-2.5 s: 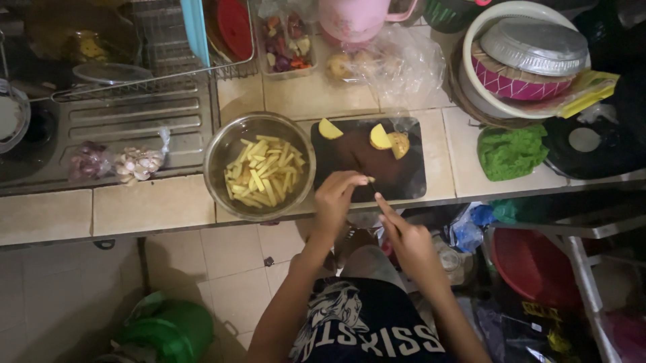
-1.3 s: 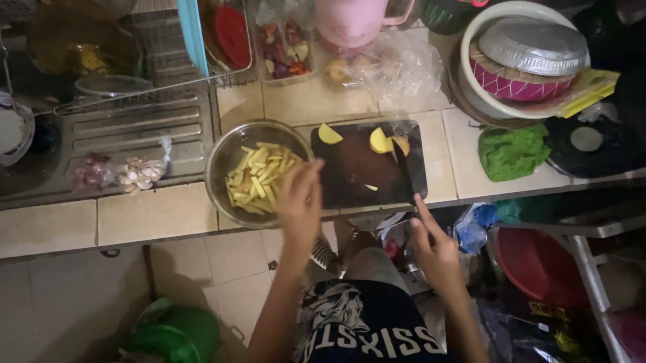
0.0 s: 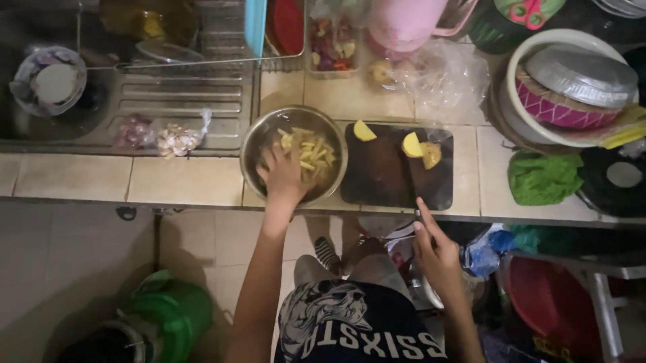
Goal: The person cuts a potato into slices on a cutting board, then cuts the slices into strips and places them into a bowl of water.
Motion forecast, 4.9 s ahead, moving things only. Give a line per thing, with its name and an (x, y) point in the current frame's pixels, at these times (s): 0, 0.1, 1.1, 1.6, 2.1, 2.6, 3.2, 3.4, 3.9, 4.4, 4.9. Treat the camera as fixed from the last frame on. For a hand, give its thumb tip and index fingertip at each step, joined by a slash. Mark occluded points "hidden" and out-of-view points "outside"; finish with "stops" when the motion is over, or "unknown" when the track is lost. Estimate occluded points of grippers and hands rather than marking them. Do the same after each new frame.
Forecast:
kitchen knife with dark blade: (413, 190) (407, 186) (393, 192) (399, 192) (401, 195) (413, 195) (421, 198) (428, 197) (403, 200) (397, 198) (392, 202)
half-round potato slice: (363, 131) (363, 131) (363, 131) (363, 131) (363, 131) (363, 131) (373, 153) (376, 160) (384, 179) stops
left hand: (319, 179)/(295, 135) (319, 176)/(288, 130) (321, 179)/(312, 129) (303, 158)/(307, 132) (326, 164)/(317, 125) (301, 159)/(305, 123) (366, 140)/(371, 116) (371, 139)/(371, 116) (386, 191)/(388, 164) (381, 188)/(380, 179) (378, 191)/(378, 183)
right hand: (415, 226)/(419, 200) (411, 224)/(415, 198) (392, 217)/(404, 186) (397, 218)/(410, 191) (402, 225)/(414, 199) (412, 227)/(426, 203) (419, 228)/(434, 204) (424, 231)/(439, 207) (403, 229)/(406, 202) (399, 229)/(403, 201) (393, 238)/(397, 210)

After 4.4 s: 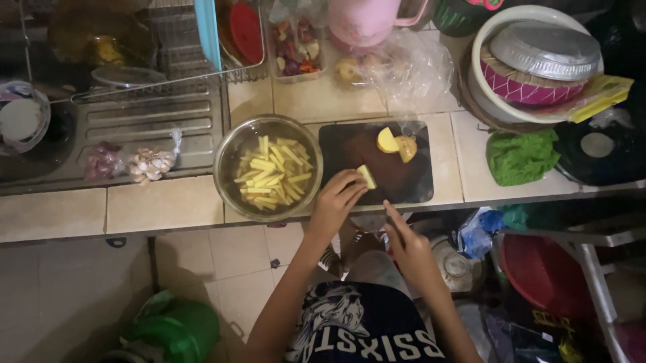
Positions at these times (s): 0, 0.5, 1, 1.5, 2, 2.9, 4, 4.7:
kitchen knife with dark blade: (382, 200) (377, 204) (373, 192) (383, 192) (378, 201) (371, 187) (372, 197) (373, 200)
right hand: (386, 231)/(387, 202) (383, 240)/(383, 212) (380, 226)/(379, 198) (387, 210)/(394, 201) (383, 224)/(394, 226) (375, 207)/(384, 210) (378, 216)/(385, 217) (379, 219)/(386, 219)

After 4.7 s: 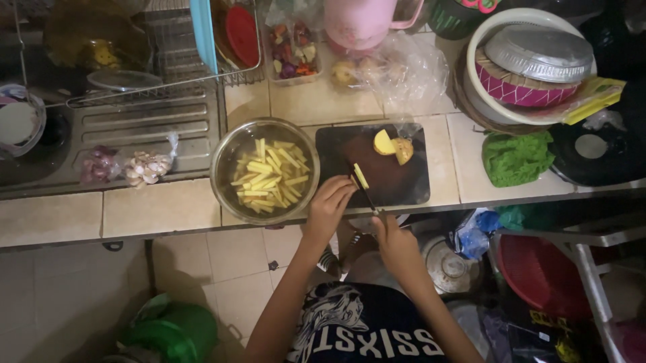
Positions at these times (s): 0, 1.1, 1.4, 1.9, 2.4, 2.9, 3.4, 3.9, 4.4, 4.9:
kitchen knife with dark blade: (369, 202) (373, 179) (394, 182) (396, 187) (403, 185) (399, 187) (400, 186) (396, 189) (392, 191) (398, 197)
half-round potato slice: (358, 176) (359, 178) (367, 184) (370, 170) (368, 166) (371, 167) (366, 168) (362, 169) hidden hidden
left hand: (352, 192)/(351, 185) (352, 193)/(352, 185) (356, 191)/(370, 170) (362, 179)/(365, 162) (358, 173)/(359, 162) (365, 173)/(361, 166) (370, 164)/(364, 163) (349, 181)/(358, 168) (286, 179)/(295, 144) (352, 178)/(356, 160)
right hand: (376, 221)/(383, 221) (381, 194)/(379, 204) (400, 201)/(400, 218) (403, 210)/(403, 214) (411, 211)/(408, 221) (407, 212)/(405, 220) (408, 213)/(404, 219) (403, 214)/(401, 224) (401, 217)/(399, 227) (407, 222)/(407, 235)

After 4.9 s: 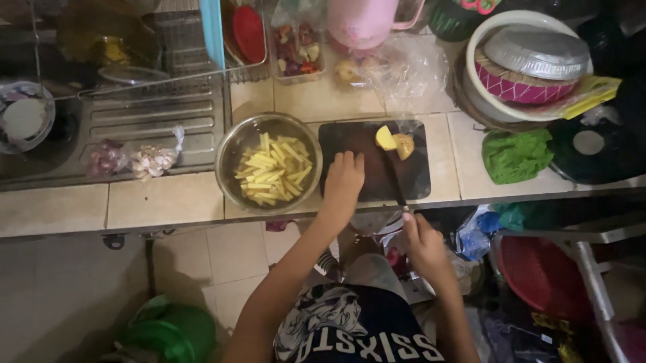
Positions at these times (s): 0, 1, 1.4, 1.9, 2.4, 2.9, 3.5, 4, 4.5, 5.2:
kitchen knife with dark blade: (399, 192) (431, 189) (429, 192) (386, 195) (379, 193) (379, 200) (371, 184) (375, 185) (377, 199) (370, 182)
thick half-round potato slice: (386, 138) (390, 138) (384, 145) (365, 177) stops
left hand: (353, 173)/(358, 156) (393, 161)/(384, 120) (391, 159)/(383, 110) (370, 194)/(357, 152) (365, 192)/(361, 180) (361, 190)/(359, 178) (359, 192)/(357, 181) stops
right hand: (407, 215)/(407, 229) (435, 218)/(426, 233) (434, 221)/(425, 237) (393, 221)/(400, 229) (383, 222)/(392, 222) (385, 225)/(394, 230) (372, 204)/(383, 208) (382, 216)/(382, 201) (383, 223)/(392, 227) (375, 205)/(381, 202)

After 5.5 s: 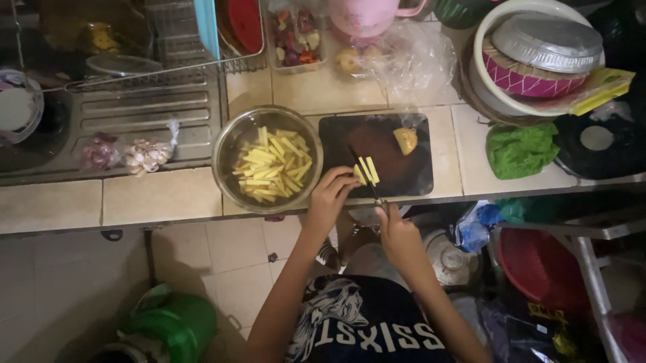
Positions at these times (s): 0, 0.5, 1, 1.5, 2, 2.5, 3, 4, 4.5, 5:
kitchen knife with dark blade: (371, 188) (372, 195) (366, 176) (370, 194) (370, 195) (365, 178) (403, 169) (416, 183) stops
left hand: (355, 185)/(353, 178) (354, 184)/(353, 177) (355, 184)/(354, 176) (351, 182)/(350, 177) (351, 182)/(350, 179) (352, 182)/(353, 178) (374, 186)/(359, 154) (376, 162)/(375, 148) (377, 159)/(378, 162) (360, 121)/(350, 125)
right hand: (378, 211)/(386, 208) (380, 220)/(390, 222) (370, 197)/(376, 200) (377, 217)/(387, 217) (379, 216)/(385, 219) (371, 195)/(374, 199) (413, 190)/(403, 208) (428, 210)/(418, 230) (426, 205)/(417, 228) (426, 208)/(415, 225)

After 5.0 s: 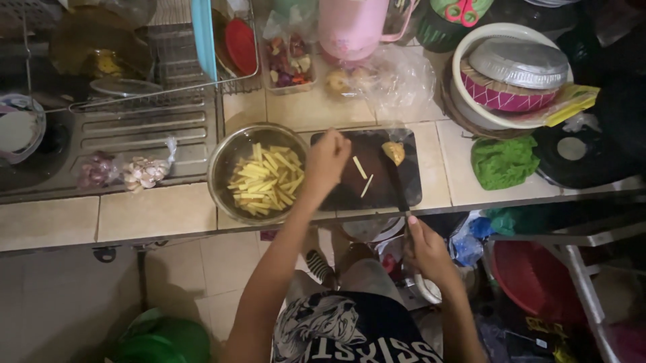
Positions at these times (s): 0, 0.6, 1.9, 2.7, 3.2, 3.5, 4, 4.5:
left hand: (347, 139)/(338, 143) (309, 168)/(309, 151) (367, 168)/(371, 148) (295, 188)/(270, 144) (250, 166)/(255, 142) (269, 191)/(276, 148) (271, 201)/(277, 153) (263, 175)/(270, 156)

